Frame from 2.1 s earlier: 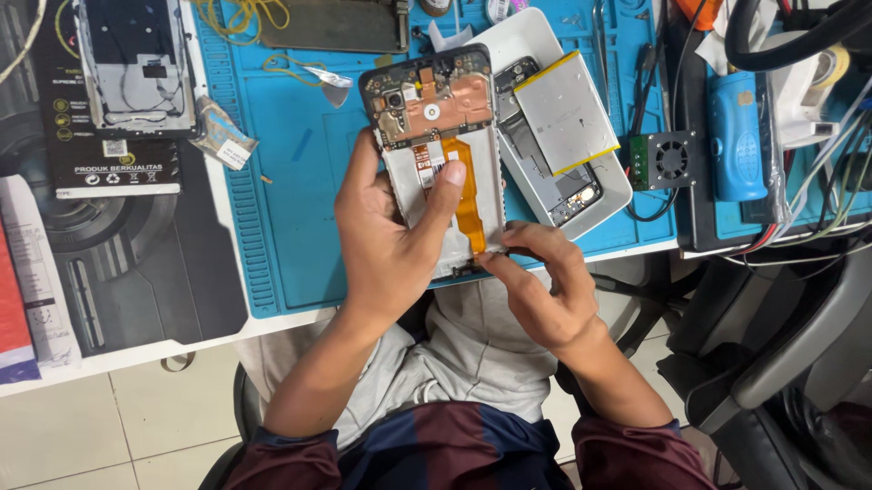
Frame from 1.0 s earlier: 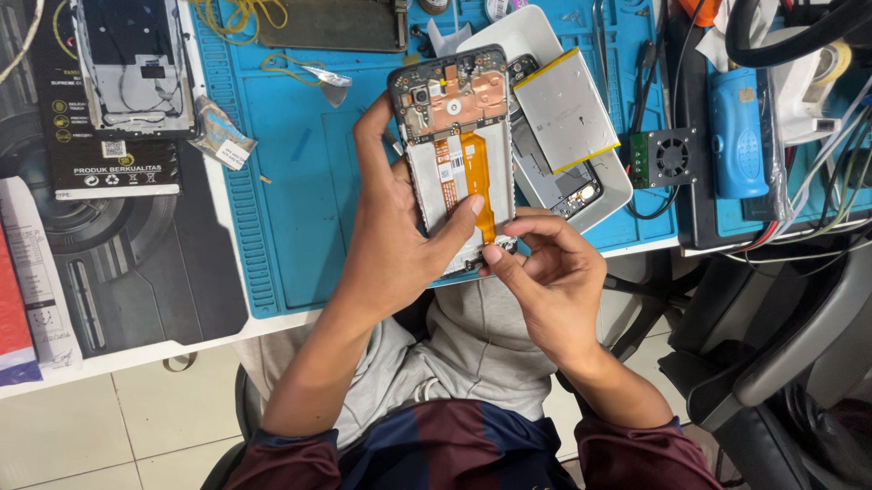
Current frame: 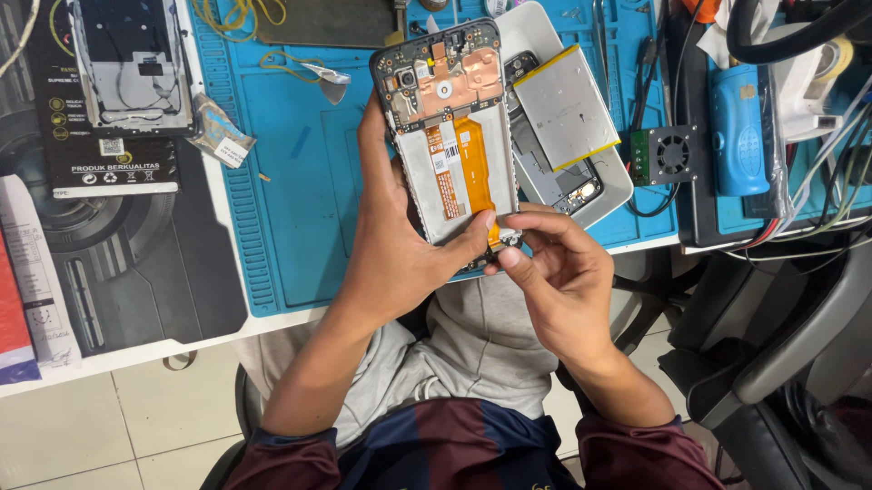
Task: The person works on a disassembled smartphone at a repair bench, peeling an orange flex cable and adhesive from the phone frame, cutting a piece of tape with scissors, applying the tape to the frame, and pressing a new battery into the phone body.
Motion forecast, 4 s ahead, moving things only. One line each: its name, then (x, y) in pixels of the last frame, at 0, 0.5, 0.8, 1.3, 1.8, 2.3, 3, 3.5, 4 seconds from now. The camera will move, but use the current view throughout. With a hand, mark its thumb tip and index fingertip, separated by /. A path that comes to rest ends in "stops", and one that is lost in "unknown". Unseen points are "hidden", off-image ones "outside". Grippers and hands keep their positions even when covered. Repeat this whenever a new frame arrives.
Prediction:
opened smartphone with orange flex cable: (451, 146) (455, 143) (456, 142) (455, 143) (452, 150) (442, 211) (430, 241) (431, 275) (431, 281)
left hand: (491, 217)/(388, 97) (498, 224)/(385, 92) (497, 222)/(385, 93) (498, 223)/(381, 100) (509, 226)/(400, 133) (537, 266)/(464, 187) (530, 270)/(474, 208) (537, 284)/(471, 247) (540, 276)/(511, 246)
right hand: (509, 253)/(512, 222) (512, 249)/(520, 219) (514, 244)/(524, 214) (513, 244)/(520, 218) (527, 242)/(558, 213) (559, 274)/(626, 261) (546, 286)/(601, 253) (551, 293)/(591, 265) (554, 284)/(583, 249)

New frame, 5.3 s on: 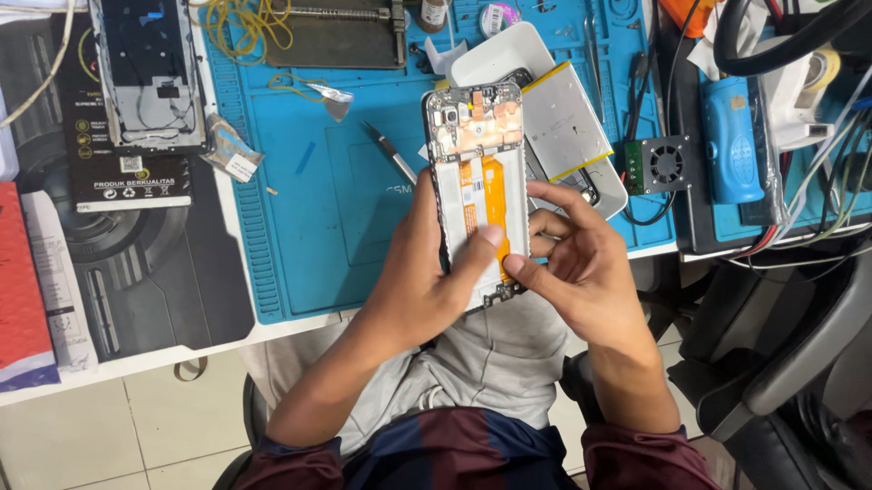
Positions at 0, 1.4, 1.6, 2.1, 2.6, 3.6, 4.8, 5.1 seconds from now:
opened smartphone with orange flex cable: (477, 193) (545, 229) (548, 230) (541, 233) (528, 240) (465, 216) (433, 232) (463, 221)
left hand: (493, 227)/(471, 166) (535, 248)/(534, 213) (539, 249)/(540, 212) (528, 239)/(533, 213) (520, 223)/(525, 221) (476, 198)/(463, 164) (353, 193)/(497, 134) (371, 204)/(534, 127)
right hand: (510, 266)/(524, 187) (553, 222)/(572, 189) (559, 218)/(580, 188) (550, 213)/(560, 177) (541, 223)/(550, 186) (494, 270)/(510, 204) (469, 346)/(508, 332) (482, 356)/(518, 344)

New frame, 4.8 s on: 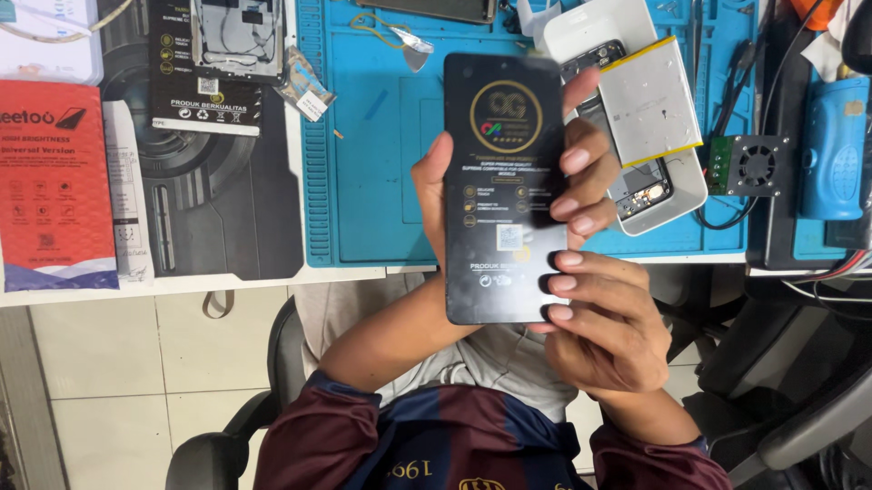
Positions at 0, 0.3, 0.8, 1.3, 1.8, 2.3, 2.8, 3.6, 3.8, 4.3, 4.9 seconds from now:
opened smartphone with orange flex cable: (505, 189) (543, 181) (556, 184) (557, 193) (556, 193) (520, 135) (540, 124) (537, 122) (533, 121) (542, 112) (525, 115)
left hand: (435, 133)/(598, 91) (462, 140)/(643, 86) (475, 152)/(664, 95) (483, 155)/(649, 81) (485, 155)/(645, 75) (591, 153)/(492, 46) (559, 158)/(481, 41) (576, 197)/(461, 19) (578, 201)/(456, 1) (575, 203)/(459, 13) (578, 187)/(441, 3)
right hand: (517, 315)/(565, 306) (530, 327)/(573, 320) (534, 335)/(572, 338) (530, 343)/(567, 346) (533, 343)/(570, 342) (589, 280)/(611, 231) (593, 239)/(588, 204) (584, 231)/(581, 198) (583, 229)/(581, 196) (595, 225)/(590, 192) (585, 228)/(581, 194)

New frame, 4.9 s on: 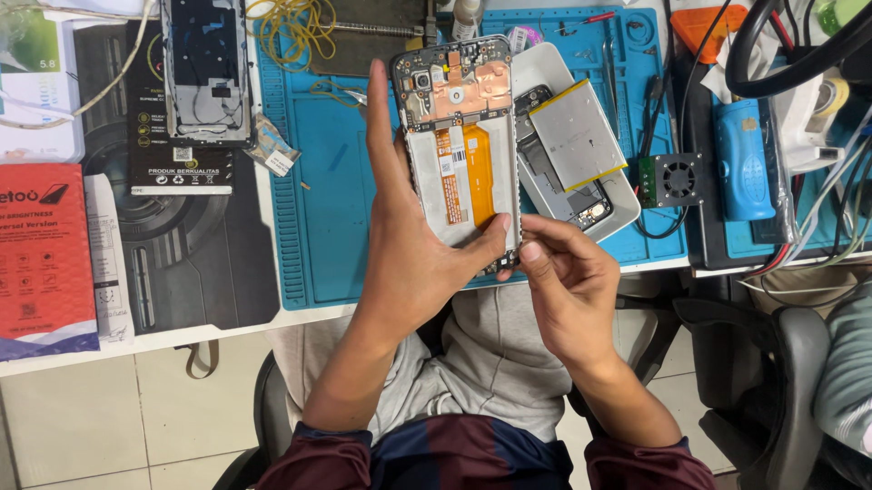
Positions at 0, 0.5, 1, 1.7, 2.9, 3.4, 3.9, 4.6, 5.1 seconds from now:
left hand: (510, 214)/(367, 80) (515, 221)/(372, 87) (504, 214)/(378, 92) (487, 209)/(379, 89) (507, 212)/(380, 92) stops

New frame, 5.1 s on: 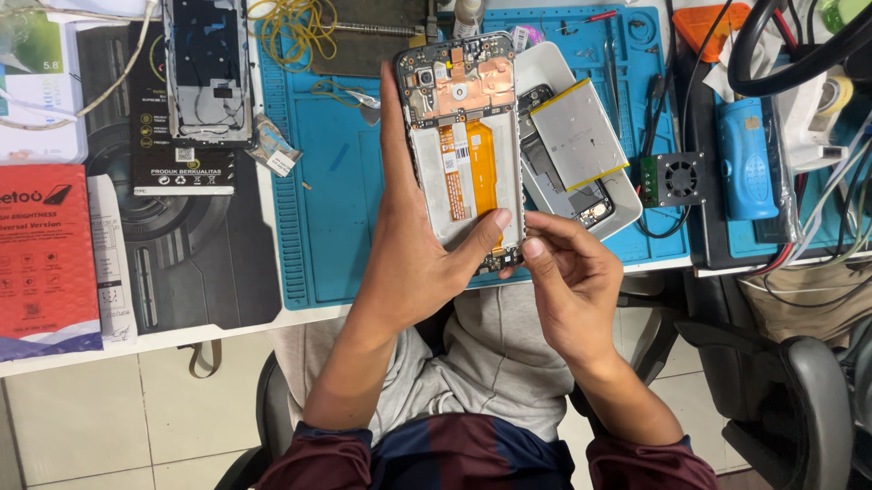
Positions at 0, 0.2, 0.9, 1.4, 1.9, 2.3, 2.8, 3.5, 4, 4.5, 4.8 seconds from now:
opened smartphone with orange flex cable: (462, 154) (462, 154) (463, 153) (433, 179) (429, 181) (427, 181) (422, 184) (441, 167) (461, 165) (457, 165) (470, 157)
left hand: (506, 208)/(380, 87) (501, 207)/(380, 86) (500, 206)/(379, 84) (441, 158)/(428, 130) (437, 156)/(425, 126) (432, 153)/(421, 122) (429, 151)/(417, 124) (455, 152)/(447, 120) (485, 201)/(407, 86) (499, 246)/(377, 85) (506, 227)/(416, 94)
right hand: (530, 246)/(525, 217) (529, 247)/(525, 217) (530, 248)/(526, 218) (510, 260)/(503, 231) (508, 261)/(502, 232) (505, 260)/(499, 231) (501, 261)/(495, 232) (514, 250)/(508, 222) (523, 252)/(519, 225) (526, 249)/(522, 222) (534, 248)/(532, 217)

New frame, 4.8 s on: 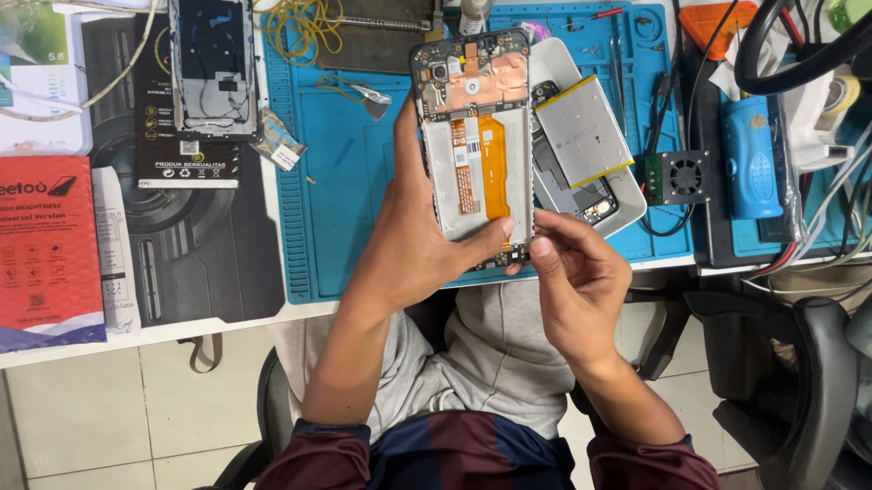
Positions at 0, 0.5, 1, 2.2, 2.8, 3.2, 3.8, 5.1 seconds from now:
opened smartphone with orange flex cable: (476, 152) (470, 151) (451, 139) (298, 203) (355, 245) (391, 236) (413, 243) (426, 257)
left hand: (510, 223)/(423, 88) (503, 197)/(439, 95) (482, 193)/(406, 94) (326, 226)/(252, 176) (281, 261)/(249, 218) (312, 237)/(294, 189) (355, 289)/(353, 187) (313, 161)/(314, 122)
right hand: (538, 244)/(536, 213) (532, 242)/(529, 212) (574, 289)/(604, 260) (555, 226)/(555, 192) (416, 295)/(422, 194) (458, 276)/(452, 189) (472, 281)/(460, 195) outside

